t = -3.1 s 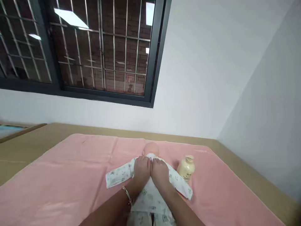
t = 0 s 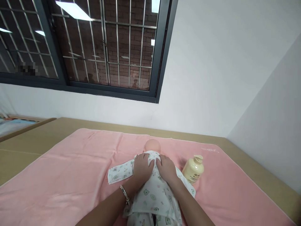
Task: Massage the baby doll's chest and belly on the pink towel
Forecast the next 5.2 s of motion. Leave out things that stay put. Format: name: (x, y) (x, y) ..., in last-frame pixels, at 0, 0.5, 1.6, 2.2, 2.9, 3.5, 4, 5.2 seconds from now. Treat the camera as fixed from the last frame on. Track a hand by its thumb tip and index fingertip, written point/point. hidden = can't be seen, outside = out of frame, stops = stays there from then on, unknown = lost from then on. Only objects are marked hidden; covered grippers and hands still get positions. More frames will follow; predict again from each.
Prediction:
right hand: (158, 157)/(158, 157) (159, 158)/(158, 159) (157, 160)/(157, 157) (157, 159)/(155, 159) (155, 160)/(157, 154) (155, 165)/(157, 156) (155, 165)/(156, 155) (158, 160)/(156, 157)

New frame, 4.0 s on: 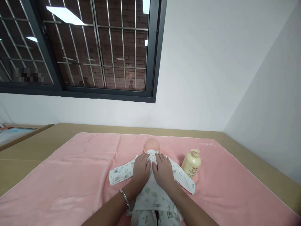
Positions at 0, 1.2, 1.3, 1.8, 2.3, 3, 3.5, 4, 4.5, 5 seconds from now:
baby doll in white patterned pajamas: (153, 188) (154, 181) (155, 180) (154, 183) (154, 182) (153, 185) (153, 185) (153, 187) (153, 184) (155, 186)
right hand: (155, 162)/(155, 153) (157, 157)/(156, 155) (158, 158)/(155, 158) (157, 157)/(156, 158) (158, 157)/(155, 152) (156, 155)/(158, 157) (157, 155)/(158, 157) (155, 156)/(156, 157) stops

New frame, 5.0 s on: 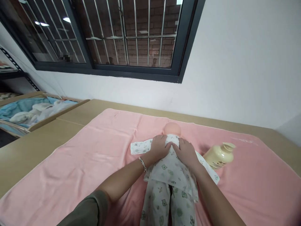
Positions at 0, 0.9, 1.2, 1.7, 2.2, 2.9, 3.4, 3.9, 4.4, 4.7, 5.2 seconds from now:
left hand: (170, 142)/(168, 139) (170, 142)/(166, 142) (170, 141)/(166, 140) (169, 141)/(166, 139) (168, 141)/(167, 139) (166, 139)/(167, 138) (169, 141)/(168, 137) (171, 140)/(168, 138) (198, 134)/(209, 141) (202, 133)/(220, 140) (201, 136)/(219, 143)
right hand: (174, 142)/(177, 141) (174, 143)/(177, 144) (173, 142)/(178, 143) (175, 142)/(177, 139) (171, 144)/(171, 137) (173, 145)/(175, 137) (175, 142)/(180, 138) (175, 143)/(181, 138) (218, 149)/(207, 142) (213, 146)/(208, 143) (214, 145)/(210, 139)

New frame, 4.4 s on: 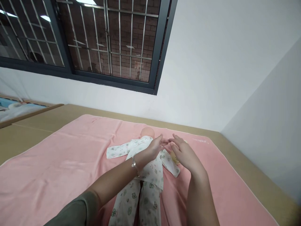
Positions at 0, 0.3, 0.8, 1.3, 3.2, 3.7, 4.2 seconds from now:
left hand: (162, 133)/(170, 139) (167, 133)/(178, 138) (166, 136)/(177, 140) (164, 134)/(175, 140) (150, 163)/(156, 146) (140, 150)/(145, 135) (134, 139)/(142, 134)
right hand: (172, 142)/(167, 139) (172, 142)/(171, 141) (173, 142)/(172, 138) (186, 138)/(181, 132) (155, 135)/(151, 133) (146, 150)/(140, 137) (131, 156)/(134, 139)

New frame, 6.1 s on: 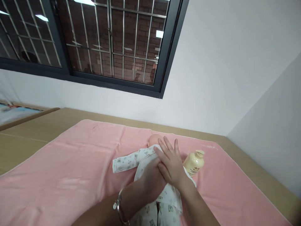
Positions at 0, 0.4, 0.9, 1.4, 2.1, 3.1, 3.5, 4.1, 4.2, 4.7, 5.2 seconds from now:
baby doll in white patterned pajamas: (154, 181) (156, 179) (158, 176) (157, 176) (156, 174) (158, 175) (157, 173) (156, 174) stops
left hand: (161, 153)/(171, 153) (153, 140)/(154, 138) (152, 148)/(155, 146) (155, 152)/(154, 144) (155, 151)/(156, 144) (153, 152)/(151, 144) (152, 151)/(153, 148) (152, 151)/(153, 147) (153, 150)/(152, 147) (153, 151)/(152, 149) (152, 151)/(153, 150)
right hand: (158, 160)/(153, 145) (156, 157)/(152, 148) (156, 163)/(149, 152) (156, 160)/(149, 149) (156, 164)/(154, 152) (162, 154)/(164, 148) (160, 152)/(161, 150) (160, 152)/(162, 151) (160, 151)/(161, 150) (161, 154)/(164, 151) (162, 155)/(161, 150)

